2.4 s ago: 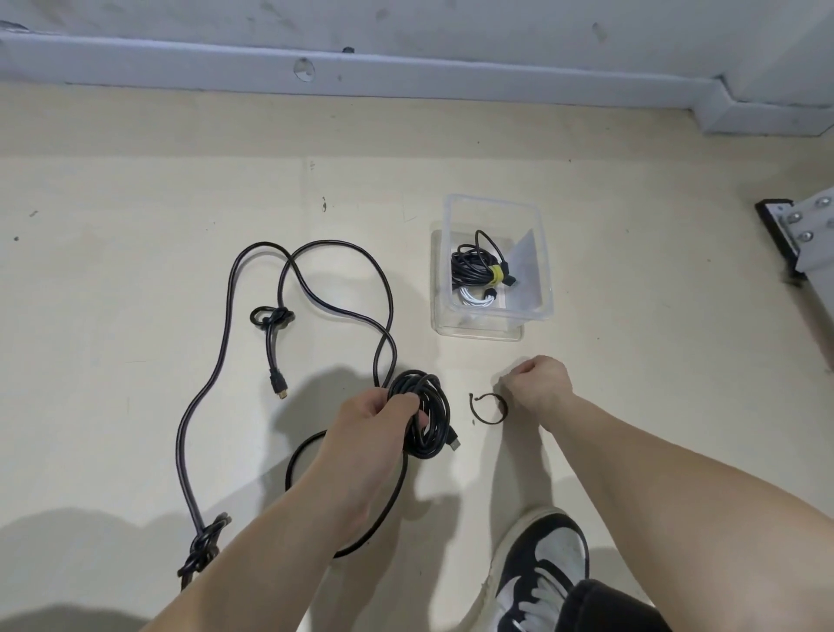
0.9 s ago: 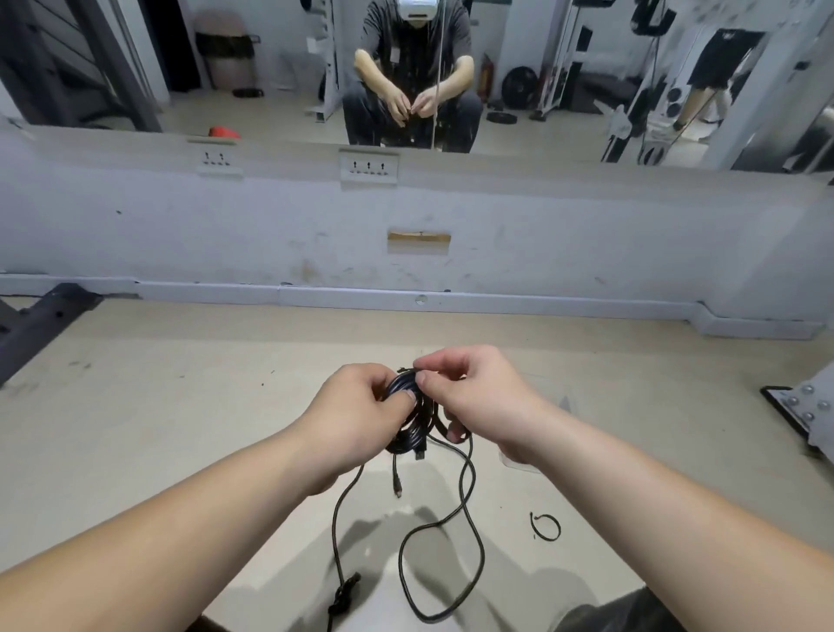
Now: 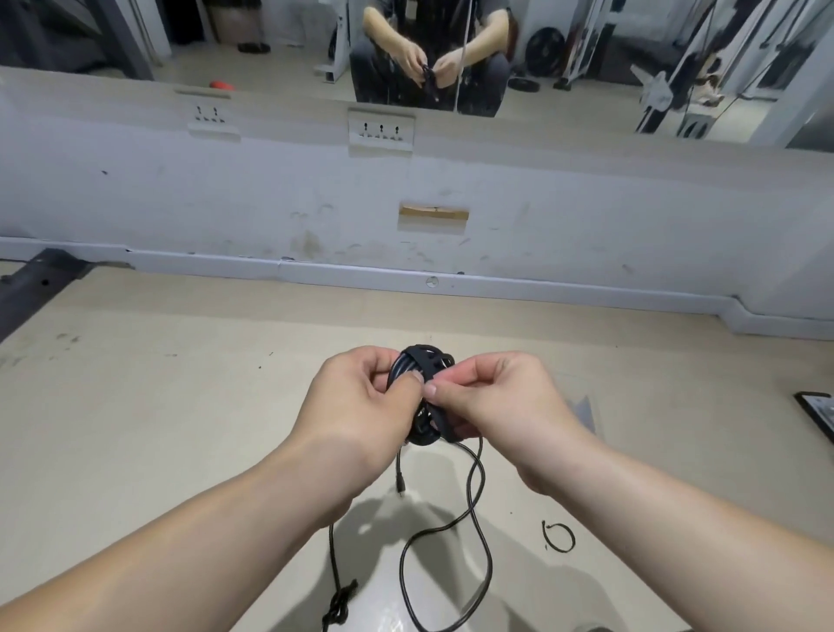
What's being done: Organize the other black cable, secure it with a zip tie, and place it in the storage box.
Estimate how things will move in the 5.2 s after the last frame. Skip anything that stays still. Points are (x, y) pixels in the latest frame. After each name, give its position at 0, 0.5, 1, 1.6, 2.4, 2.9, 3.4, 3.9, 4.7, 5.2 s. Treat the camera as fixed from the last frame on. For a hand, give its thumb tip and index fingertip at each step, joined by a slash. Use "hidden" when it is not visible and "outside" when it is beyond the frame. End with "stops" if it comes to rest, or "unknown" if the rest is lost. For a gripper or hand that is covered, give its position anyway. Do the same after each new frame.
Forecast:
coiled black USB cable: (422, 394) (425, 388) (424, 376) (441, 383) (437, 397) (440, 388) (436, 367) (420, 362) (417, 345) (443, 355)
black velcro cable tie: (422, 365) (427, 360) (432, 348) (440, 357) (425, 383) (430, 371) (430, 366) (469, 369) (482, 355) (478, 349)
left hand: (410, 373)/(423, 372) (415, 376)/(429, 370) (430, 377)/(436, 361) (438, 376)/(446, 377) (443, 404)/(428, 420) (431, 397)/(429, 417) (429, 383)/(443, 396) (428, 400)/(447, 395) (437, 359)/(424, 375) (450, 358)/(442, 392)
right hand: (423, 391)/(430, 395) (431, 390)/(425, 400) (433, 352)/(409, 393) (439, 372)/(424, 389) (429, 404)/(435, 429) (435, 391)/(435, 412) (432, 376)/(420, 385) (438, 382)/(423, 397) (441, 351)/(413, 376) (449, 355)/(442, 362)

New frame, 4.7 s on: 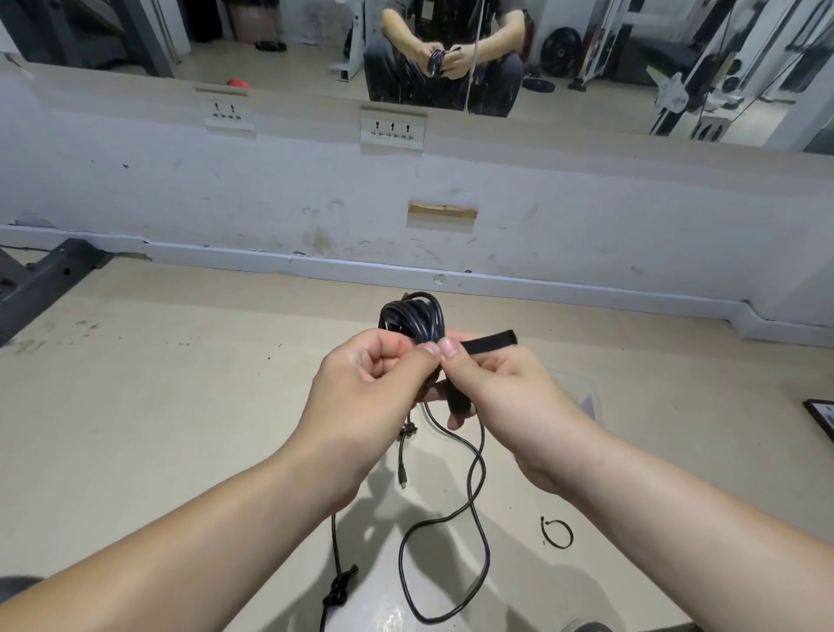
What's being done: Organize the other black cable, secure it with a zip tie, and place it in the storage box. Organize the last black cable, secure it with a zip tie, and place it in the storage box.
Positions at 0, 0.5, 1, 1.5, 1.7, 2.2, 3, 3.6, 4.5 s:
coiled black USB cable: (417, 334) (441, 344) (436, 344) (437, 347) (437, 358) (462, 442) (558, 400) (551, 401) (549, 417)
long black HDMI cable: (425, 523) (425, 523) (425, 523) (425, 523) (425, 523) (425, 523) (425, 523) (425, 523) (418, 506)
black velcro cable tie: (480, 345) (476, 339) (441, 347) (437, 351) (438, 362) (461, 440) hidden hidden hidden
left hand: (436, 348)/(424, 363) (447, 346)/(440, 379) (429, 339)/(420, 374) (437, 345)/(411, 351) (436, 357)/(414, 374) (463, 435)/(441, 447) (492, 425)/(503, 425) (478, 433)/(487, 432) (353, 556)/(342, 560)
right hand: (440, 340)/(413, 364) (448, 345)/(440, 351) (441, 331)/(436, 360) (441, 351)/(414, 360) (443, 366)/(412, 372) (472, 447)/(453, 466) (564, 407)/(557, 409) (544, 419)/(547, 420) (409, 515)/(413, 522)

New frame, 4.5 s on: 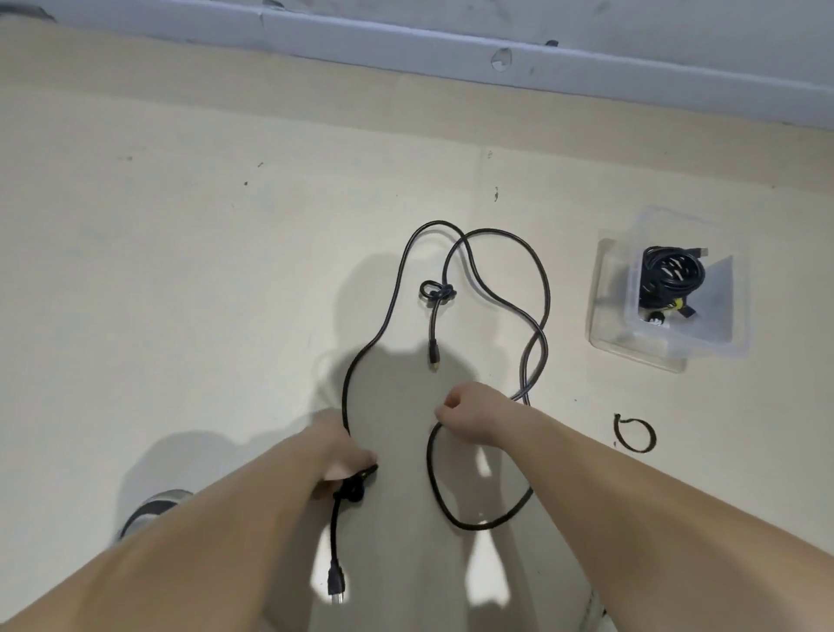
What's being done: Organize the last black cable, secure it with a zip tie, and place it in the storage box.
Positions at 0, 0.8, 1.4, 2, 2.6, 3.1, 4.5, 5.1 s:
long black HDMI cable: (450, 378) (454, 376) (472, 373) (441, 341) (431, 307) (443, 320) (435, 326) (416, 332)
left hand: (369, 454)/(354, 461) (407, 277)/(397, 306) unknown
right hand: (443, 407)/(447, 412) (448, 262)/(427, 325) unknown

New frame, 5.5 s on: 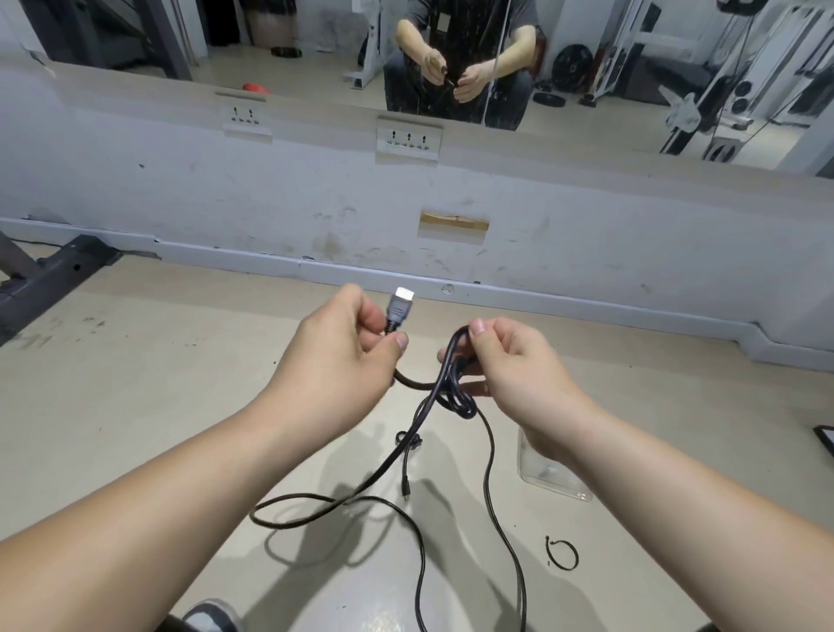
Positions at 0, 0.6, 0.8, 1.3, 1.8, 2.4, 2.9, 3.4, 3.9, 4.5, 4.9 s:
long black HDMI cable: (404, 446) (405, 457) (397, 448) (407, 437) (437, 440) (409, 459) (410, 467) (427, 492) (404, 473) (407, 463) (412, 465)
left hand: (400, 333)/(381, 332) (406, 367)/(427, 312) (431, 366)/(423, 355) (401, 344)/(413, 335) (407, 351)/(415, 336) (428, 359)/(425, 346) (423, 374)/(430, 359) (437, 375)/(423, 376) (392, 377)/(438, 345) (386, 318)/(383, 319) (398, 340)/(407, 348)
right hand: (473, 322)/(458, 349) (439, 333)/(413, 362) (448, 369)/(413, 374) (447, 334)/(447, 350) (456, 357)/(443, 348) (452, 342)/(446, 363) (452, 340)/(441, 380) (444, 349)/(452, 389) (458, 339)/(457, 370) (470, 340)/(455, 369) (463, 315)/(447, 343)

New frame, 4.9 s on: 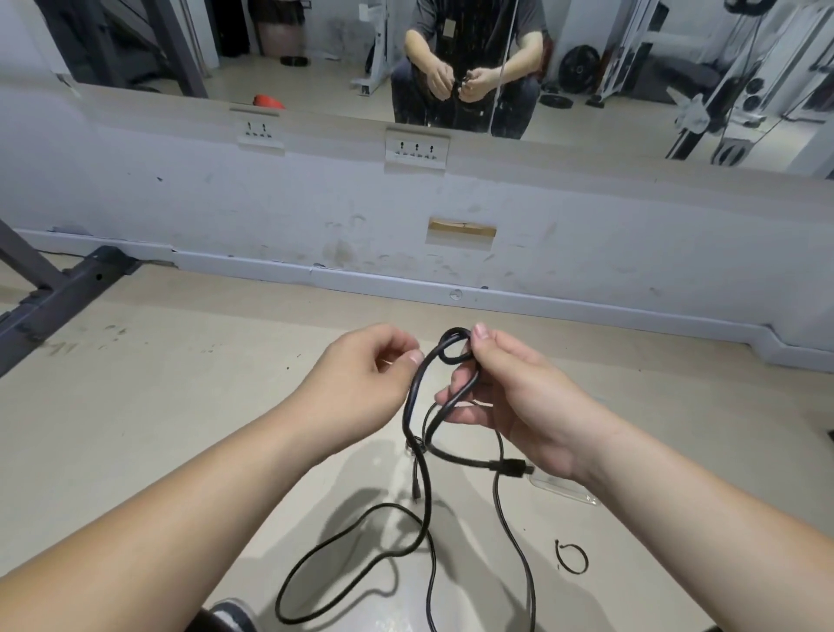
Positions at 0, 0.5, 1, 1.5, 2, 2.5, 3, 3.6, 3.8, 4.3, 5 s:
long black HDMI cable: (424, 469) (394, 476) (397, 488) (409, 503) (433, 486) (434, 483) (433, 485) (385, 564) (378, 594) (385, 545) (424, 523)
left hand: (408, 350)/(418, 358) (412, 366)/(418, 333) (459, 406)/(465, 365) (491, 435)/(483, 388) (433, 382)/(436, 382) (431, 360)/(426, 348) (379, 359)/(356, 377) (412, 402)/(409, 440) (391, 417)/(388, 451) (342, 429)/(345, 451) (383, 466)/(394, 461)
right hand: (470, 327)/(456, 353) (466, 365)/(460, 355) (468, 348)/(460, 372) (462, 318)/(439, 346) (464, 350)/(469, 379) (469, 345)/(477, 368) (494, 355)/(493, 377) (403, 396)/(431, 416) (392, 408)/(384, 422) (404, 452)/(416, 469) (422, 451)/(419, 457)

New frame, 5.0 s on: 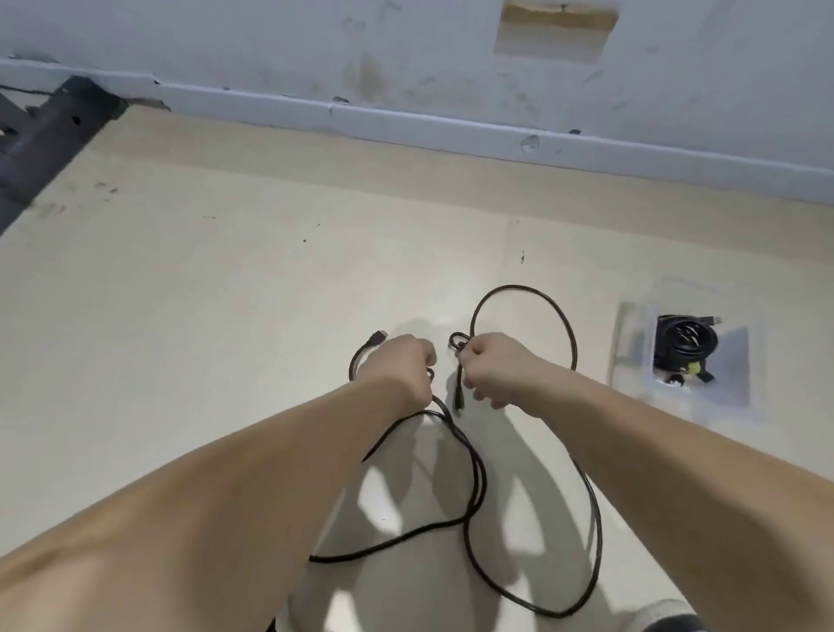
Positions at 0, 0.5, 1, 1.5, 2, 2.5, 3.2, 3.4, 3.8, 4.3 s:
long black HDMI cable: (469, 456) (478, 464) (475, 440) (489, 464) hidden hidden hidden hidden hidden hidden
left hand: (417, 377)/(432, 370) (458, 388)/(462, 366) (476, 368)/(480, 370) (479, 319)/(489, 332) (496, 307)/(488, 186) unknown
right hand: (472, 364)/(466, 372) (492, 365)/(486, 378) (501, 353)/(493, 369) (484, 307)/(466, 293) (572, 262)/(497, 266) (798, 218)/(773, 322) unknown

